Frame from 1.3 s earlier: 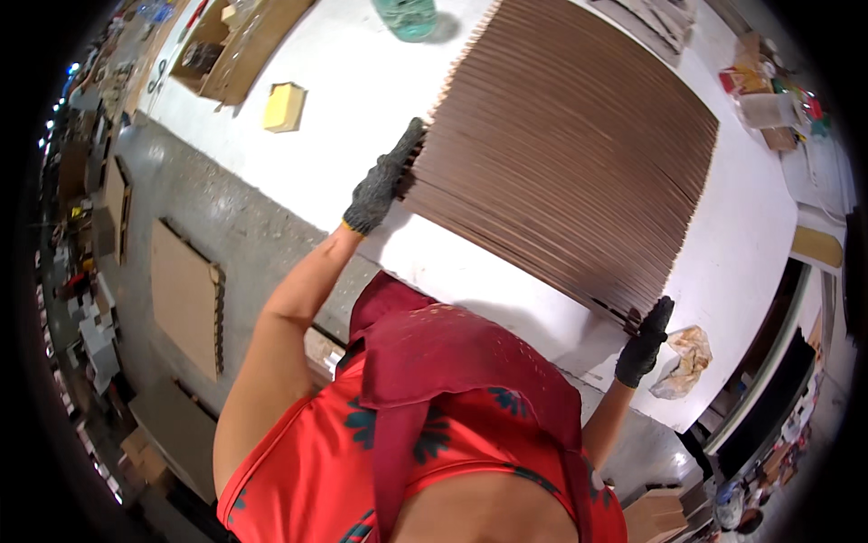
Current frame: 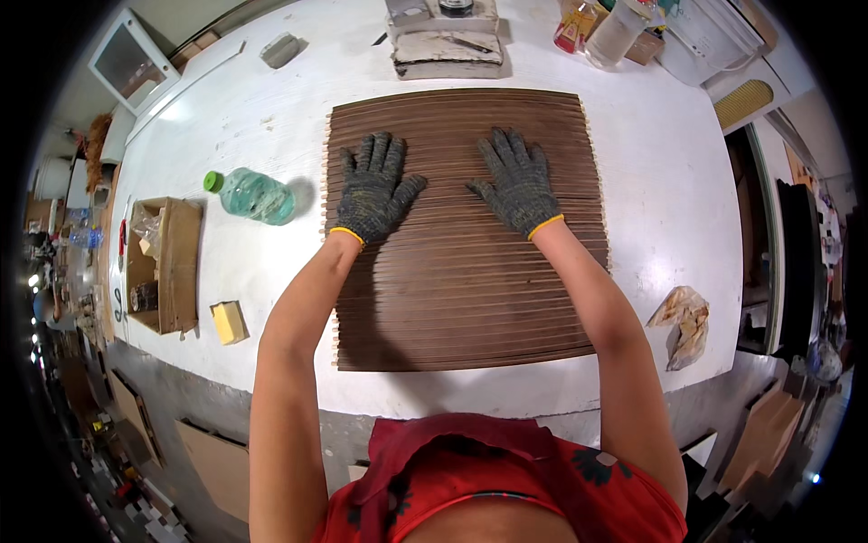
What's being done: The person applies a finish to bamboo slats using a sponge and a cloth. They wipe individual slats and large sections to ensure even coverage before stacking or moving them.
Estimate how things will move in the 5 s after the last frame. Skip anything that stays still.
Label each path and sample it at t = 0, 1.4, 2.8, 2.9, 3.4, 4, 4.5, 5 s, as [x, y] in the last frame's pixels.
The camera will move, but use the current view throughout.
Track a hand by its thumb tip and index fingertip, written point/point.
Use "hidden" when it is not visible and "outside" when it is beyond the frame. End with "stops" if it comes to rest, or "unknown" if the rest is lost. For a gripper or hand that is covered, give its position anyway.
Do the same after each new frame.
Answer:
left hand: [418, 182]/[399, 142] [424, 223]/[407, 172] [404, 292]/[387, 242] [402, 286]/[385, 236] [326, 314]/[306, 284] [340, 323]/[311, 290] [331, 307]/[322, 275] [314, 294]/[306, 267]
right hand: [471, 183]/[486, 140] [492, 230]/[501, 182] [518, 292]/[525, 244] [516, 275]/[526, 227] [587, 306]/[606, 272] [629, 289]/[636, 262] [618, 275]/[616, 246] [630, 246]/[625, 219]

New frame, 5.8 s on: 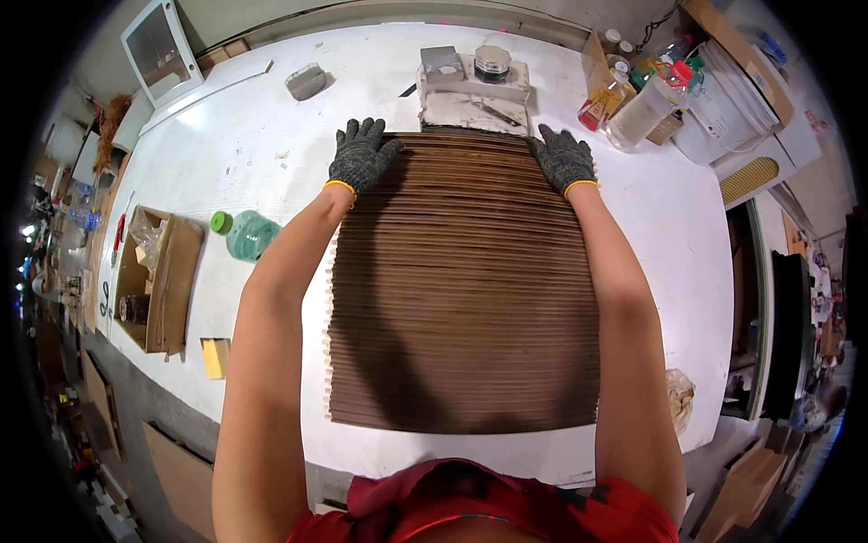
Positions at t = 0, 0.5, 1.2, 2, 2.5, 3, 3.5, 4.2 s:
batch of brown wooden slats: [465, 278] [468, 297] [468, 308] [471, 303] [473, 301] [480, 301] [482, 309] [478, 314]
left hand: [398, 146]/[378, 121] [408, 165]/[391, 161] [419, 198]/[401, 156] [420, 268]/[414, 215] [423, 214]/[417, 169] [409, 342]/[402, 286] [411, 301]/[404, 251] [347, 393]/[325, 359]
right hand: [533, 141]/[545, 129] [542, 171]/[554, 173] [514, 234]/[529, 190] [491, 283]/[503, 236] [495, 249]/[511, 204] [494, 369]/[507, 317] [505, 323]/[525, 280] [597, 394]/[607, 370]

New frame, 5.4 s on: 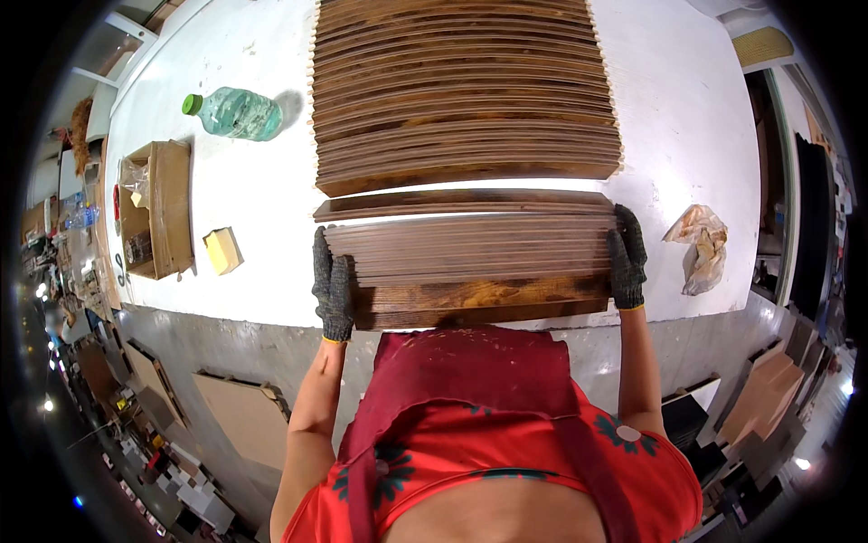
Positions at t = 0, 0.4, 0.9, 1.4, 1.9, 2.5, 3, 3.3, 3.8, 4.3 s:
batch of brown wooden slats: [469, 143] [469, 157] [464, 146] [466, 135] [473, 134] [462, 161] [467, 157] [467, 155] [466, 146] [447, 126]
left hand: [340, 257]/[320, 234] [340, 229]/[316, 208] [356, 190]/[326, 160] [293, 148]/[303, 125] [290, 165]/[293, 142] [352, 320]/[329, 300] [324, 287]/[308, 270] [337, 270]/[323, 245] [386, 290]/[332, 238] [387, 283]/[324, 231]
right hand: [612, 232]/[619, 207] [613, 198]/[625, 172] [564, 151]/[580, 110] [626, 122]/[628, 106] [662, 146]/[641, 123] [619, 294]/[627, 275] [640, 258]/[645, 241] [626, 240]/[637, 218] [612, 246]/[631, 213] [463, 210]/[460, 157]

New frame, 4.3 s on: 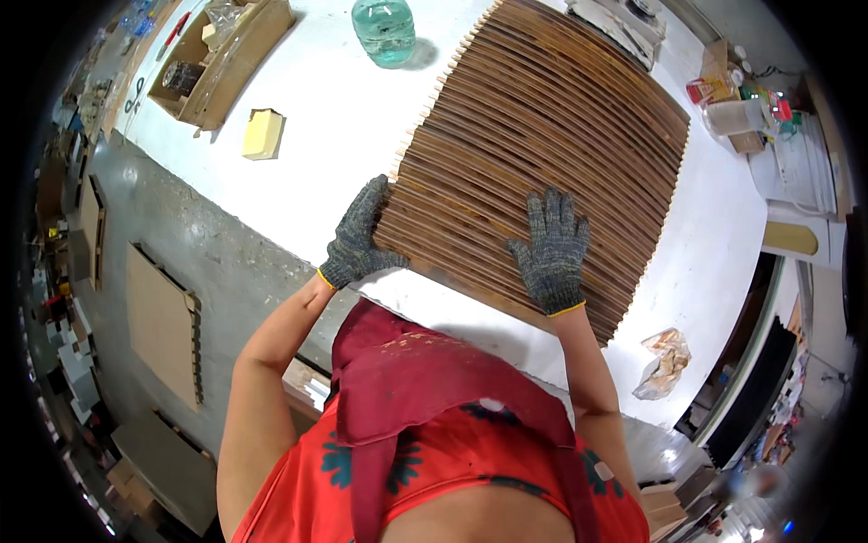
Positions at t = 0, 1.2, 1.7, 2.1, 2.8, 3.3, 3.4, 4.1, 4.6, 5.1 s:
yellow sponge: [263, 134] [263, 134] [299, 151] [428, 227] [474, 256] [427, 269] [429, 268] [409, 264] [599, 173] [691, 162]
left hand: [407, 261]/[381, 180] [307, 156]/[243, 151] [315, 180]/[278, 138] [441, 271]/[397, 189] [401, 254]/[374, 209] [399, 255]/[373, 209] stops
right hand: [511, 237]/[536, 193] [520, 94]/[532, 62] [425, 232]/[404, 199] [438, 268]/[424, 240] [464, 275]/[471, 239] [435, 282]/[430, 248] [437, 280]/[433, 247] [428, 270]/[427, 236] [584, 192]/[595, 174] [675, 160]/[691, 158]

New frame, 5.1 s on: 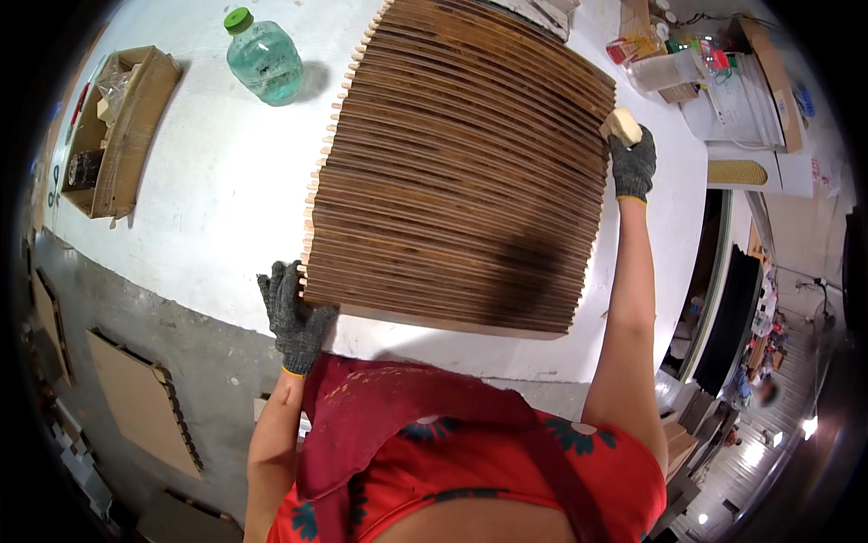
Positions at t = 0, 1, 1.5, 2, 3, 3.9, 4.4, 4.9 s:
yellow sponge: [621, 128] [373, 229] [325, 305] [319, 308] [333, 190] [403, 15] outside outside
left hand: [336, 304]/[298, 268] [331, 303]/[283, 266] [331, 300]/[278, 271] [339, 302]/[282, 272] [341, 313]/[279, 280] [342, 318]/[283, 285] stops
right hand: [604, 130]/[621, 124] [388, 227]/[373, 203] [340, 301]/[319, 281] [337, 300]/[313, 281] [342, 200]/[320, 169] [391, 30]/[404, 4] [413, 7]/outside outside

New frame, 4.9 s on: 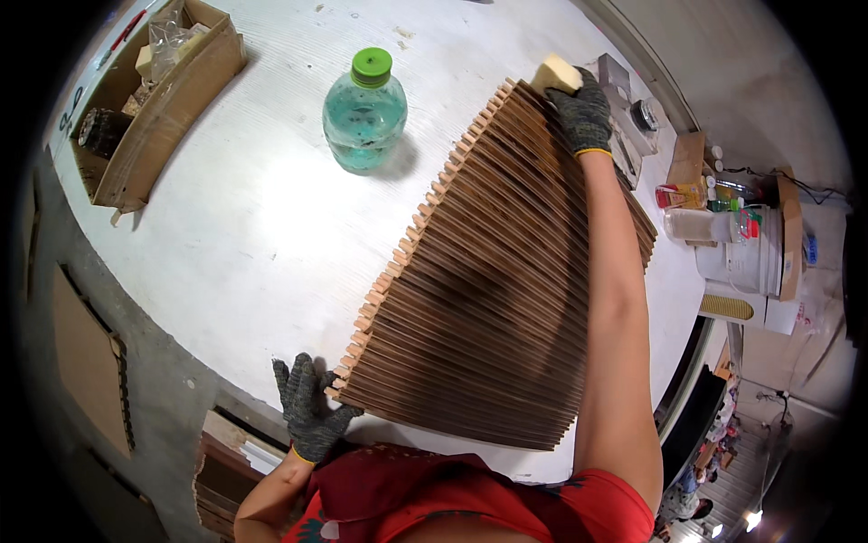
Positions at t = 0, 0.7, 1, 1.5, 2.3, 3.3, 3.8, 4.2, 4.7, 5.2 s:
yellow sponge: [556, 76] [598, 142] [639, 199] [676, 247] [631, 177] [464, 99] [679, 243] [542, 194] [503, 229] [671, 245]
left hand: [359, 411]/[310, 366] [344, 403]/[305, 363] [343, 404]/[295, 358] [344, 402]/[301, 361] [341, 402]/[298, 361] [345, 402]/[298, 361] [342, 398]/[301, 358] [335, 397]/[292, 356] [333, 394]/[294, 357] [342, 397]/[303, 358]
right hand: [546, 86]/[563, 70] [592, 149]/[612, 143] [633, 204]/[647, 201] [667, 248]/[681, 254] [619, 183]/[635, 186] [467, 117]/[486, 102] [665, 240]/[674, 245] [538, 208]/[544, 198] [498, 250]/[516, 220] [662, 245]/[670, 254]

